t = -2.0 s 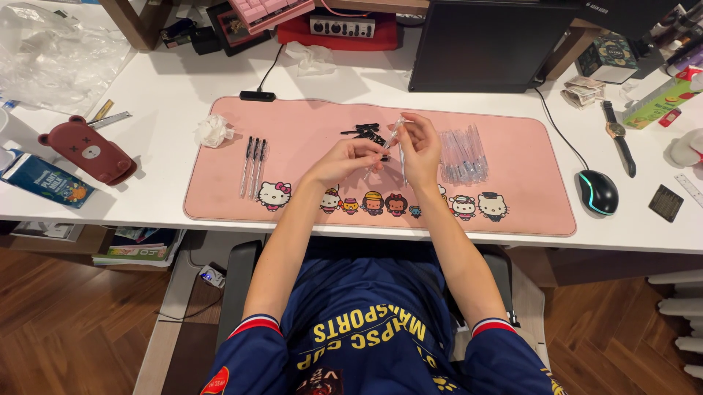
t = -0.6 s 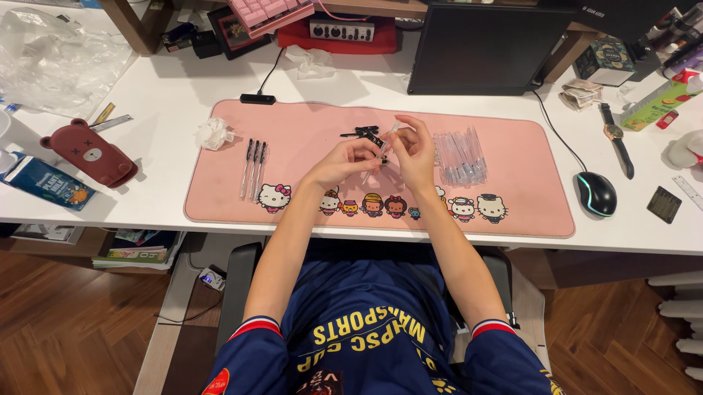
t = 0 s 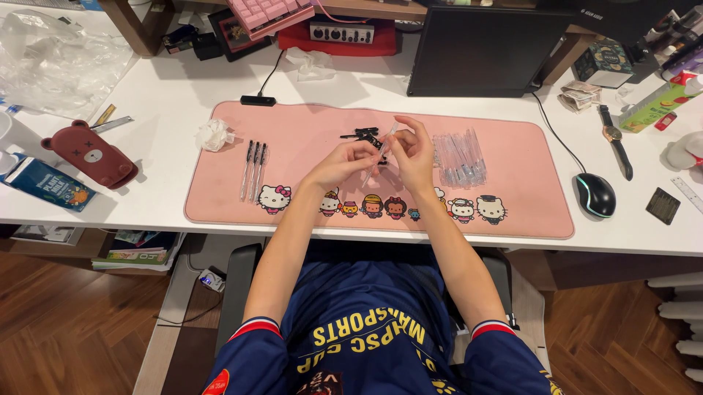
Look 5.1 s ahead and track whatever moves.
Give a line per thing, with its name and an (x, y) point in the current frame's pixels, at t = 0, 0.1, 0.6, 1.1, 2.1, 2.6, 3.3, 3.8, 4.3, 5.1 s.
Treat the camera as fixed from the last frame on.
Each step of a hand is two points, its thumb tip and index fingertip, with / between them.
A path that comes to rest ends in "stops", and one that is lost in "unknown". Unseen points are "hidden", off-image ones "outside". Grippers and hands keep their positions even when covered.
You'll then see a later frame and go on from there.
clear plastic pen barrel: (380, 153) (380, 154) (379, 156) (379, 157) (335, 143) (325, 158) stops
crumpled white tissue: (213, 135) (213, 135) (213, 135) (213, 135) (213, 135) (213, 135) (213, 135) (213, 135) (213, 135) (226, 118)
left hand: (377, 160)/(381, 158) (378, 160)/(382, 157) (378, 161)/(381, 159) (378, 161)/(382, 159) (340, 143)/(331, 128) (323, 161)/(319, 145) (324, 145)/(311, 144) (312, 142)/(301, 141) (284, 136)/(275, 139) (232, 121)/(222, 115)
right hand: (390, 137)/(396, 116) (389, 136)/(397, 116) (389, 137)/(395, 120) (388, 136)/(396, 120) (408, 133)/(408, 128) (394, 150)/(394, 145) (402, 166)/(414, 163) (408, 168)/(414, 165) (409, 166)/(413, 163) (413, 129)/(413, 131)

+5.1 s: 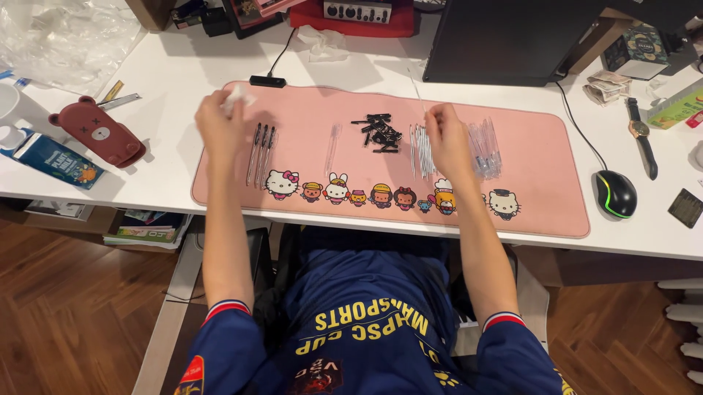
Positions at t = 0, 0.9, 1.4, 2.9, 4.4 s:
crumpled white tissue: (234, 99) (393, 109) (375, 91) (400, 153) (393, 156)
thin white pen refill: (421, 101) (385, 100) (380, 116) (409, 128) (414, 122)
left hand: (240, 102)/(230, 95) (389, 112)/(390, 116) (372, 94)/(375, 97) (400, 157)/(402, 158) (386, 157)/(389, 156)
right hand: (429, 117)/(428, 119) (390, 126)/(388, 142) (385, 129)/(382, 145) (407, 123)/(405, 136) (418, 115)/(411, 122)

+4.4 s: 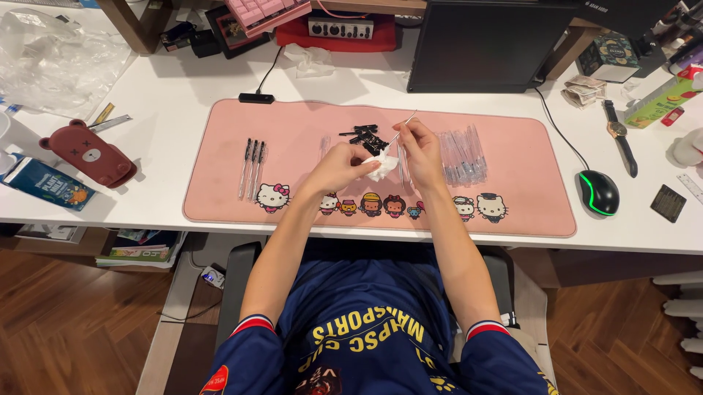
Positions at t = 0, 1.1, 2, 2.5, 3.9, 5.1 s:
clear plastic pen barrel: (323, 155) (323, 155) (323, 155) (323, 155) (323, 155) (345, 105)
crumpled white tissue: (381, 166) (382, 165) (380, 165) (313, 139) (208, 141) (208, 141)
thin white pen refill: (399, 132) (401, 131) (400, 132) (414, 129) (418, 120) (410, 121)
left hand: (374, 167)/(377, 166) (375, 167)/(378, 166) (374, 166)/(377, 164) (307, 142)/(309, 142) (307, 163)/(294, 165) (345, 118)/(352, 118)
right hand: (402, 125)/(397, 132) (403, 126)/(397, 130) (404, 125)/(398, 129) (424, 118)/(416, 120) (420, 119)/(411, 117) (410, 127)/(404, 113)

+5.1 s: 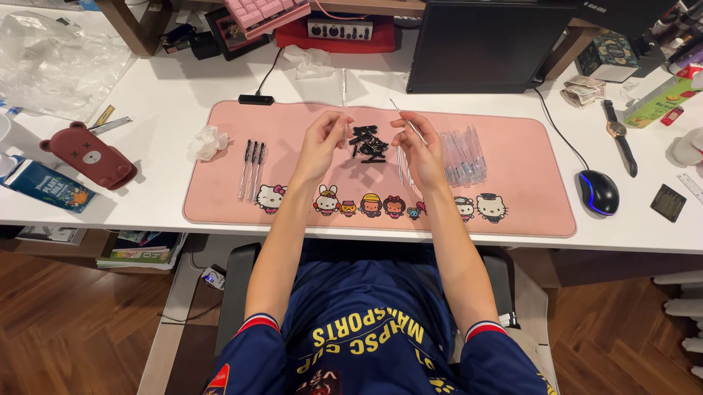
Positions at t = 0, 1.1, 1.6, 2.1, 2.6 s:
thin white pen refill: (409, 122) (417, 112) (412, 110) (407, 110) (397, 114)
left hand: (344, 118)/(351, 118) (327, 102)/(332, 101) (328, 105)/(332, 100) (326, 105)/(330, 101) (335, 109)/(339, 103)
right hand: (409, 127)/(403, 114) (427, 107)/(426, 110) (424, 108)/(420, 106) (421, 109)/(417, 107) (422, 109)/(403, 111)

